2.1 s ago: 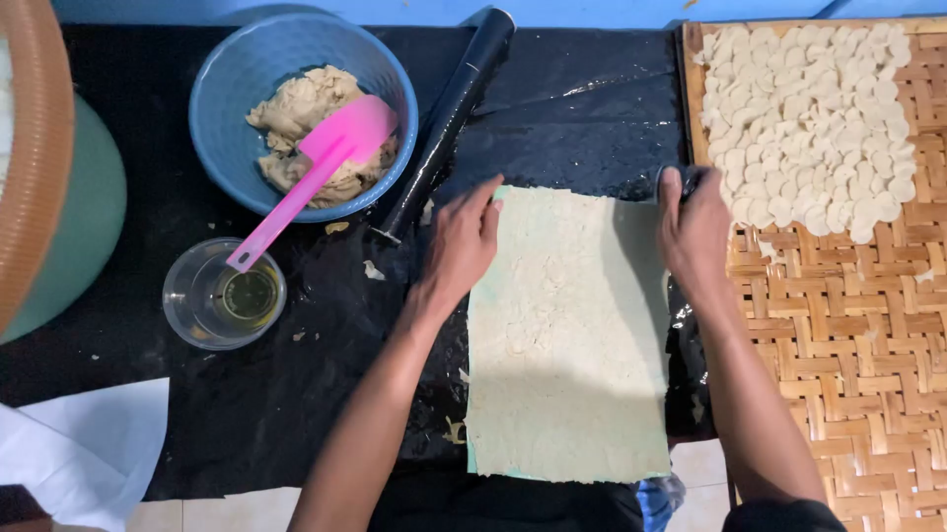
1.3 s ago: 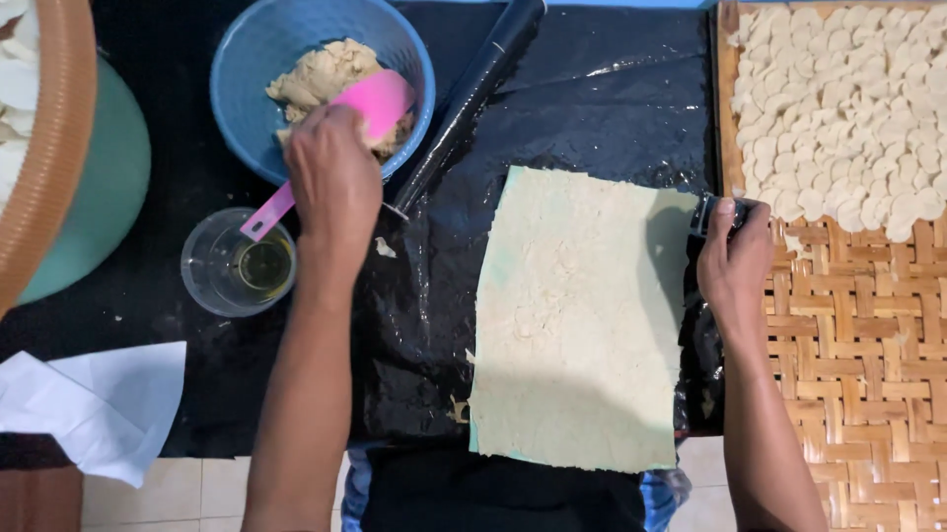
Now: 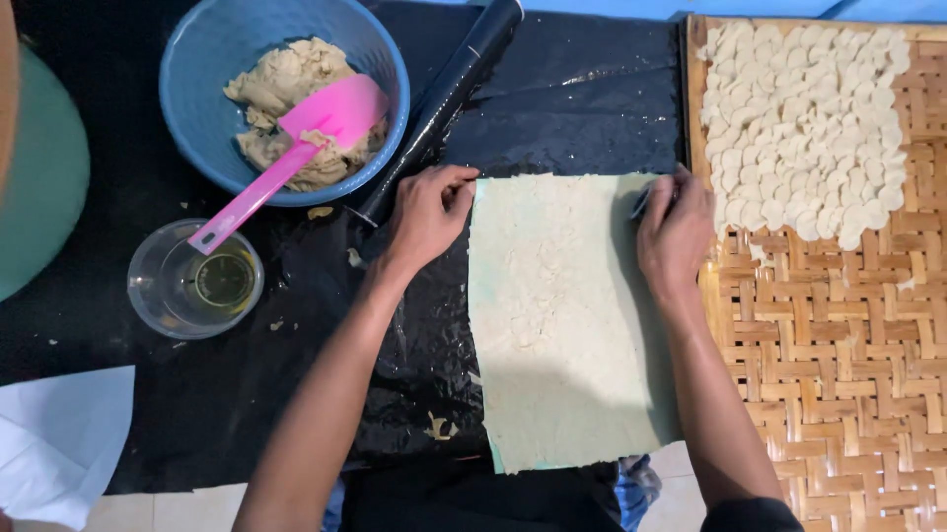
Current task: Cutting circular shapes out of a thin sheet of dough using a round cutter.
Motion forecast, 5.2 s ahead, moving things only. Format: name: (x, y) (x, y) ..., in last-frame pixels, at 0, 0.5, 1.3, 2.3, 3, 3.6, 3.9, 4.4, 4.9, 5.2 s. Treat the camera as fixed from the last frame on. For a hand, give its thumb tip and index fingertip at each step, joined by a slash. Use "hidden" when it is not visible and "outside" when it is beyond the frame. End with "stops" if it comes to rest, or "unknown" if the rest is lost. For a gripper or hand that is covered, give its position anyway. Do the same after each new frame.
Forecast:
thin dough sheet on green backing: (570, 321) (553, 316) (560, 316) (548, 317) (553, 322) (560, 327) (563, 321) (559, 329) (551, 316) (552, 306)
small dark round cutter: (651, 204) (595, 202) (477, 196) (514, 199) (514, 197) (547, 202) (544, 203) (554, 199) (569, 190) (557, 188)
left hand: (469, 184)/(471, 179) (463, 186)/(468, 175) (457, 186)/(458, 178) (455, 185)/(456, 178) (460, 189)/(457, 184) (462, 193)/(458, 193) (464, 198)/(457, 201) (460, 202)/(453, 205) (450, 186)/(444, 192) (452, 187)/(446, 195)
right hand: (663, 175)/(673, 182) (560, 212)/(610, 182) (466, 210)/(497, 191) (495, 215)/(527, 181) (502, 205)/(536, 190) (525, 209)/(564, 199) (523, 209)/(559, 195) (544, 208)/(572, 196) (551, 204)/(586, 181) (546, 191)/(581, 185)

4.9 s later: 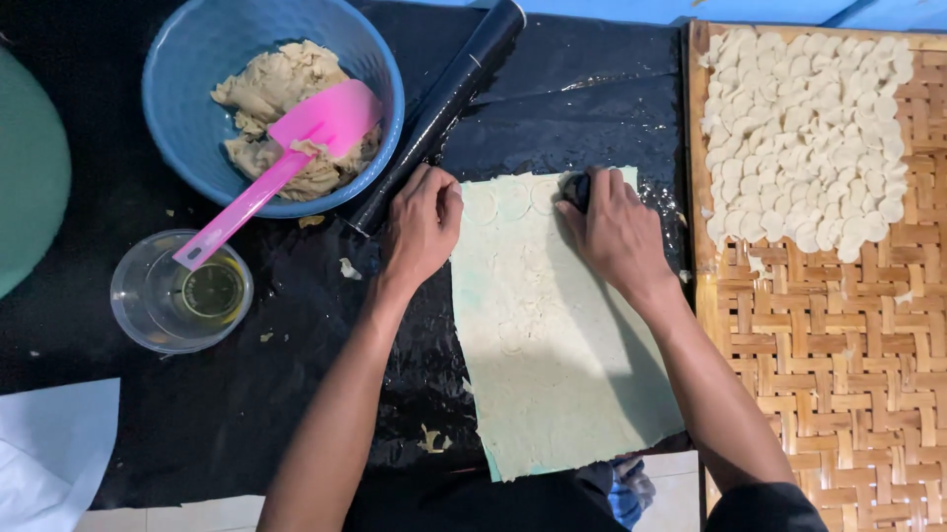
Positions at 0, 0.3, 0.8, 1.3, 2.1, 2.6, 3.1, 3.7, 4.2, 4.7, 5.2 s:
small dark round cutter: (579, 189) (565, 186) (637, 177) (604, 188) (648, 198) (495, 247) (470, 246) (518, 242) (500, 239) (559, 237) (538, 228)
right hand: (559, 204)/(596, 180) (554, 189)/(590, 183) (612, 180)/(643, 167) (582, 188)/(620, 186) (633, 204)/(669, 177) (478, 265)/(506, 225) (452, 259)/(481, 228) (499, 255)/(528, 225) (485, 245)/(517, 221) (536, 244)/(567, 221) (515, 230)/(554, 218)

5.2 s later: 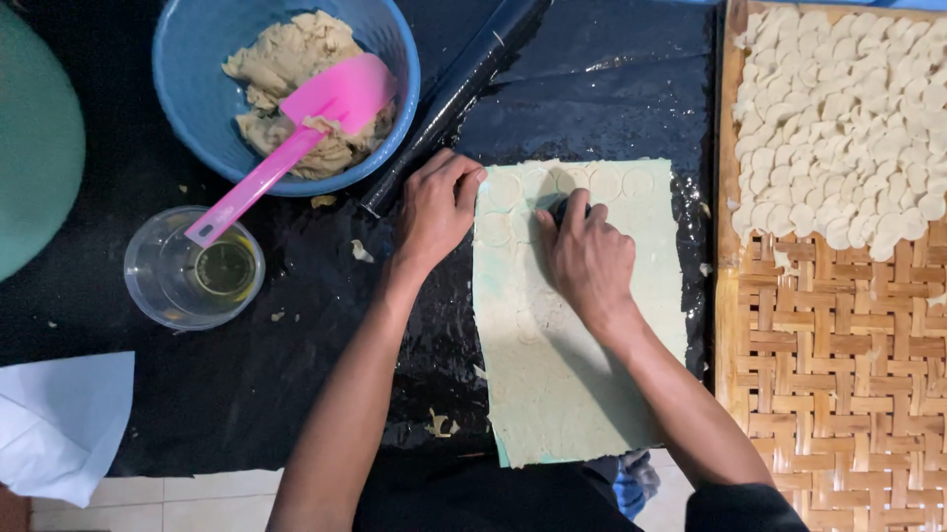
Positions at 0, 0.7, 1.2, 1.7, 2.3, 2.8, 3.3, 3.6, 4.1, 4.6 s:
small dark round cutter: (561, 214) (621, 220) (592, 208) (612, 208) (626, 201) (684, 195) (654, 199) (651, 193) (682, 176) (593, 215)
left hand: (481, 170)/(476, 174) (481, 172)/(476, 176) (479, 170)/(473, 173) (476, 169)/(471, 175) (474, 166)/(470, 170) (471, 165)/(466, 169) (474, 166)/(469, 170) (473, 164)/(468, 168) (476, 167)/(474, 168) (496, 154)/(490, 161)
right hand: (538, 215)/(578, 204) (602, 223)/(639, 201) (576, 212)/(613, 199) (596, 208)/(630, 193) (600, 204)/(640, 200) (659, 195)/(689, 189) (627, 199)/(668, 195) (633, 196)/(673, 192) (691, 162)/(689, 169) (573, 219)/(594, 213)

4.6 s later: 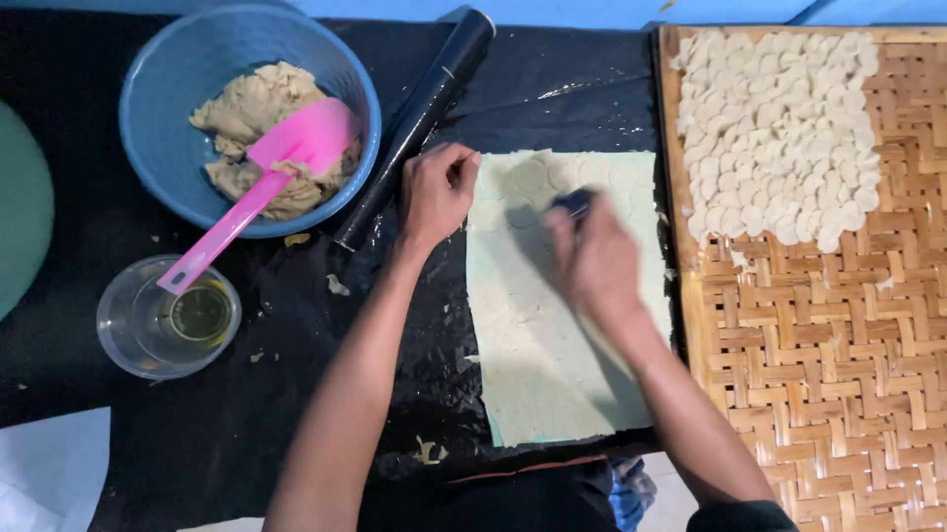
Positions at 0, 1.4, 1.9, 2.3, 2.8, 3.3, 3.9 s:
thin dough sheet on green backing: (567, 296) (563, 282) (565, 279) (566, 288) (560, 279) stops
small dark round cutter: (573, 207) (519, 238) (511, 229) (511, 234) (547, 223) (535, 221) (593, 215)
left hand: (476, 155)/(471, 162) (473, 145)/(466, 154) (474, 144)/(465, 154) (474, 146)/(465, 156) (467, 140)/(461, 150) stops
right hand: (554, 211)/(573, 206) (500, 253)/(529, 219) (489, 242)/(518, 225) (497, 246)/(525, 224) (529, 237)/(565, 210) (514, 231)/(545, 211) (580, 212)/(605, 202)

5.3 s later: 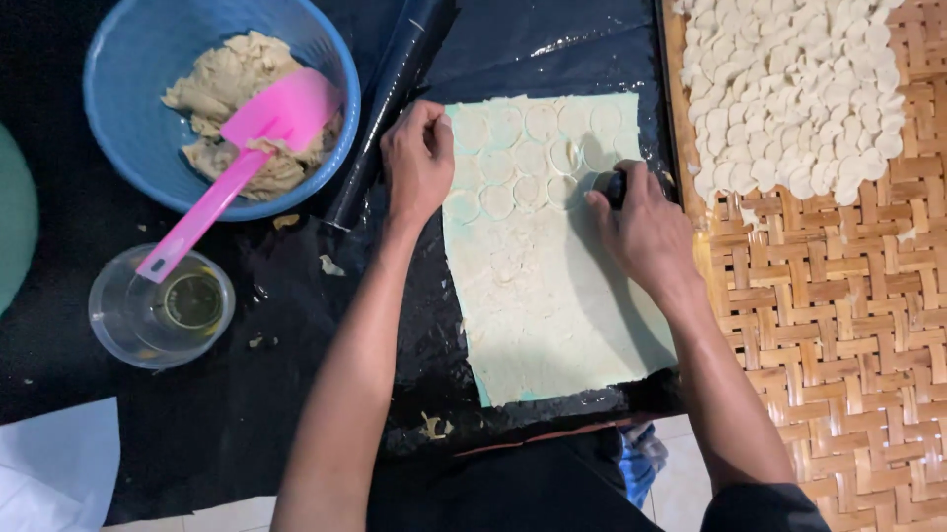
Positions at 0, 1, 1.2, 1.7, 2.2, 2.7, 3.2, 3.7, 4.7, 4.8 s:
thin dough sheet on green backing: (555, 248) (557, 245) (558, 243) (557, 239) (559, 244) (562, 231) (550, 231) stops
small dark round cutter: (613, 188) (645, 178) (637, 172) (619, 171) (673, 112) (649, 85) (460, 228) (465, 221) (495, 217) (495, 224)
left hand: (444, 117)/(441, 120) (445, 114)/(442, 116) (446, 114)/(443, 117) (451, 113)/(448, 119) (448, 112)/(447, 109) (446, 110)/(447, 97) stops
right hand: (593, 192)/(629, 168) (631, 181)/(672, 154) (612, 180)/(646, 157) (612, 170)/(645, 170) (665, 99)/(694, 104) (660, 66)/(658, 91) (443, 245)/(471, 206) (442, 236)/(478, 208) (480, 223)/(519, 197) (477, 236)/(504, 205)

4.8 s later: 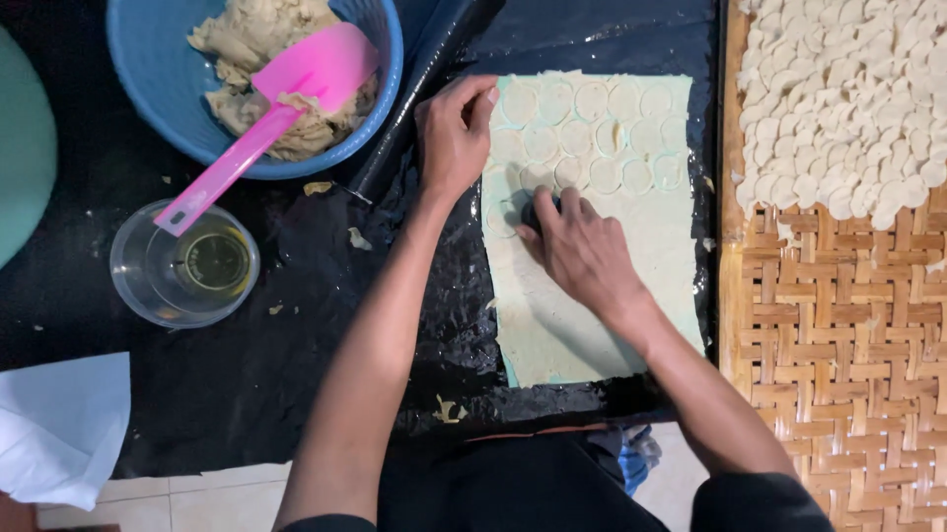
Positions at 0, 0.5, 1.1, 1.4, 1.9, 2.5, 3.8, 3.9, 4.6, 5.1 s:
small dark round cutter: (534, 214) (538, 206) (569, 200) (569, 203) (632, 208) (611, 200) (640, 201) (642, 203) (672, 191) (710, 236)
right hand: (514, 225)/(545, 195) (527, 221)/(564, 194) (557, 200)/(598, 198) (554, 205)/(593, 193) (620, 210)/(655, 187) (593, 206)/(634, 192) (635, 195)/(669, 193) (630, 203)/(664, 199) (666, 189)/(701, 196) (700, 232)/(720, 222)

